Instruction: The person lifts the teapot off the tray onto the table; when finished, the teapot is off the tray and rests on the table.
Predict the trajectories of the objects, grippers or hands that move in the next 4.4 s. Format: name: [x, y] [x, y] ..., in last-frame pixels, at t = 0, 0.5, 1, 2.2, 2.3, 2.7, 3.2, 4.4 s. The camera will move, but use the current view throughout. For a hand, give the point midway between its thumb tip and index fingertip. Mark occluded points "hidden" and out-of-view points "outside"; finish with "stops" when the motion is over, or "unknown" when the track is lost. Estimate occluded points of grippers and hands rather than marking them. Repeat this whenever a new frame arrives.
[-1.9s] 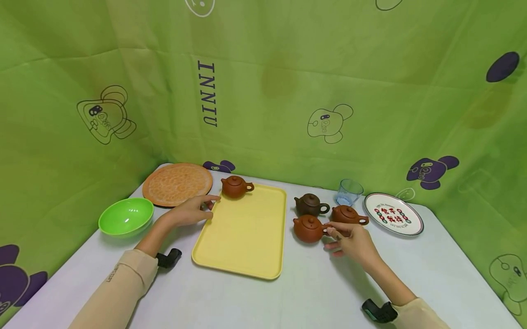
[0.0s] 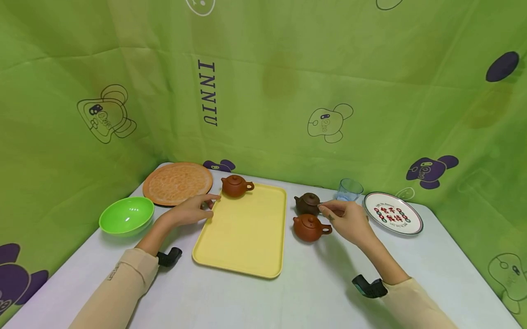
right hand: [320, 210] [288, 203] [264, 196] [252, 183] [252, 183] [249, 183] stops

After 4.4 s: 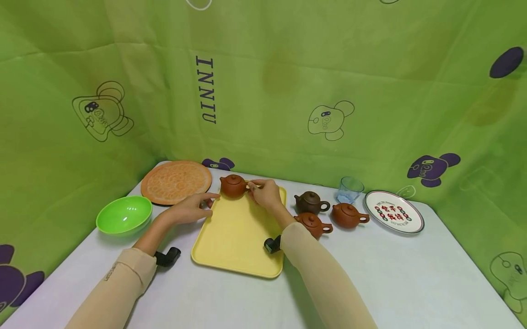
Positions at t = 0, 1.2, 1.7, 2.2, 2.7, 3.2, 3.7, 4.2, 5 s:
reddish-brown clay teapot: [234, 186] [254, 184] [282, 194] [308, 203] [332, 211] [353, 223] [353, 233] [352, 236] [351, 239]
right hand: [247, 184] [271, 182] [300, 192] [328, 203] [356, 210] [376, 224] [377, 234] [375, 238] [373, 241]

